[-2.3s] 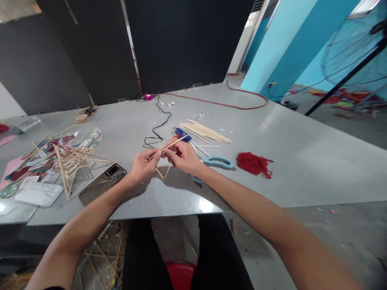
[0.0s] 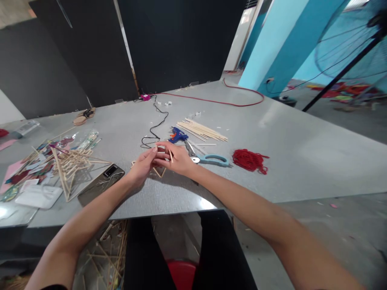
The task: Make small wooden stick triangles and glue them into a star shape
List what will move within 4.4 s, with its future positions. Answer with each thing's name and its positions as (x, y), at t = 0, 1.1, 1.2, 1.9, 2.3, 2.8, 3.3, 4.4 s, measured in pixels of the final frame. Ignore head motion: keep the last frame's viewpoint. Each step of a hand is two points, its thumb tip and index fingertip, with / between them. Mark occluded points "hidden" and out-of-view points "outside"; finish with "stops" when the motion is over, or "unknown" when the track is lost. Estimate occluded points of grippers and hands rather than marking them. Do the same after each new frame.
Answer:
long wooden stick: (171, 155) (174, 155) (173, 154) (172, 155) (174, 154) (180, 147) stops
right hand: (154, 161)/(154, 145) (159, 160)/(155, 143) (158, 161)/(155, 143) (159, 160)/(155, 144) (158, 160)/(159, 149) (162, 146)/(158, 147) stops

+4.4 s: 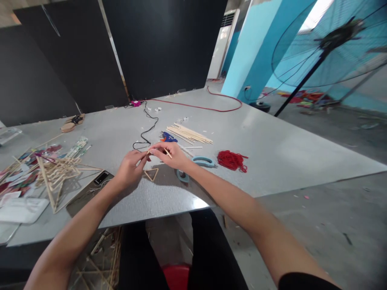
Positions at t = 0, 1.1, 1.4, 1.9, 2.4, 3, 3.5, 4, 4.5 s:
long wooden stick: (167, 153) (161, 151) (158, 150) (156, 157) (152, 150) (141, 145) (144, 148) (143, 151) (141, 148)
short wooden stick pieces: (143, 158) (146, 153) (148, 154) (147, 154) (146, 155) (139, 151) stops
right hand: (151, 152)/(149, 154) (162, 140)/(158, 149) (157, 143)/(157, 145) (151, 153)/(152, 149) (152, 144)/(154, 144) (149, 156)/(147, 152) (150, 159)/(145, 161) (151, 158)/(145, 160) (153, 154)/(148, 154)

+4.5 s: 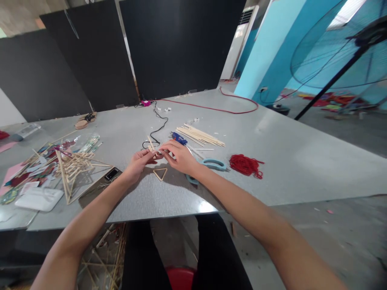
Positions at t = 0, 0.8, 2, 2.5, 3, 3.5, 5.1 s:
long wooden stick: (152, 146) (151, 148) (159, 150) (161, 150) (163, 149) (161, 151) (160, 160)
short wooden stick pieces: (150, 150) (149, 150) (157, 154) (159, 155) (161, 158) (161, 158) hidden
left hand: (157, 151)/(160, 155) (157, 152)/(158, 156) (165, 159)/(168, 160) (165, 161)/(167, 163) (165, 167)/(165, 162) (165, 165)/(166, 163) (161, 166)/(159, 167)
right hand: (163, 152)/(158, 153) (159, 158)/(158, 159) (158, 152)/(158, 156) (157, 155)/(157, 158) (158, 151)/(159, 156) (158, 152)/(160, 158) (158, 162)/(158, 164)

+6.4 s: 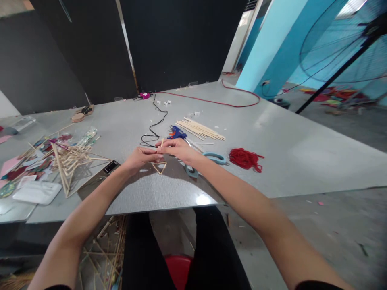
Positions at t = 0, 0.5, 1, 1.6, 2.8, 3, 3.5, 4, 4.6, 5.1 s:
blue-handled scissors: (201, 160) (201, 160) (201, 160) (191, 158) (187, 158) (185, 160) (184, 165) (194, 168) (212, 134) (181, 139)
long wooden stick: (162, 145) (161, 147) (158, 145) (154, 144) (154, 144) (154, 145) (154, 145) (154, 144) (151, 143) (160, 146)
short wooden stick pieces: (160, 150) (159, 151) (156, 150) (153, 147) (153, 148) (152, 149) (153, 149) (153, 148) (150, 148) (158, 151)
left hand: (163, 157)/(163, 157) (163, 157)/(165, 158) (162, 153)/(162, 156) (158, 150)/(159, 152) (158, 152)/(159, 153) (158, 152)/(159, 152) (158, 152)/(159, 153) (157, 151)/(158, 152) (157, 150)/(158, 152) (163, 153)/(164, 156)
right hand: (157, 150)/(159, 154) (157, 151)/(160, 156) (161, 137)/(159, 141) (204, 162)/(201, 156) (202, 161)/(200, 159) (202, 159)/(198, 160) (183, 168)/(200, 169) (207, 173)/(212, 173) (195, 141)/(197, 144) (180, 149)/(192, 146)

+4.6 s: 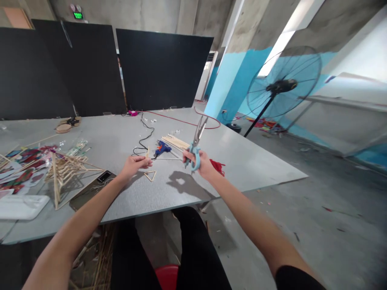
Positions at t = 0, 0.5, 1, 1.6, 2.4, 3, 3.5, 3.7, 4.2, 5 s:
blue-handled scissors: (195, 147) (172, 152) (169, 160) stops
long wooden stick: (148, 154) (155, 156) (159, 161) (161, 160) (159, 161) stops
short wooden stick pieces: (146, 158) (153, 160) (157, 162) stops
left hand: (152, 159)/(152, 162) (158, 162)/(157, 165) (158, 165)/(161, 163) stops
right hand: (182, 152)/(183, 156) (170, 160)/(179, 157) (171, 165)/(175, 160) (174, 164)/(175, 160) (172, 164)/(173, 160) stops

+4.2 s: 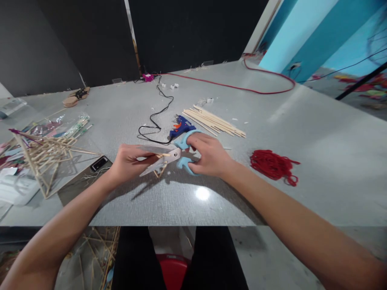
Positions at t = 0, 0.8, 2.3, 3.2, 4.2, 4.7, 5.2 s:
blue-handled scissors: (177, 154) (177, 153) (177, 154) (179, 158) (176, 159) (179, 153) (180, 127)
long wooden stick: (162, 155) (162, 155) (161, 156) (169, 150) (165, 155) (169, 148) (180, 111)
short wooden stick pieces: (159, 156) (159, 156) (158, 157) (153, 149) (155, 152) (148, 143) hidden
left hand: (159, 159)/(164, 157) (159, 159)/(163, 158) (159, 159)/(163, 158) (161, 156)/(157, 165) (162, 161)/(151, 173) (153, 145)/(156, 156) (177, 178)/(163, 157)
right hand: (187, 159)/(188, 153) (188, 159)/(187, 152) (187, 159)/(187, 152) (183, 164)/(190, 160) (172, 172)/(174, 171) (168, 167)/(172, 164) (157, 138)/(164, 140)

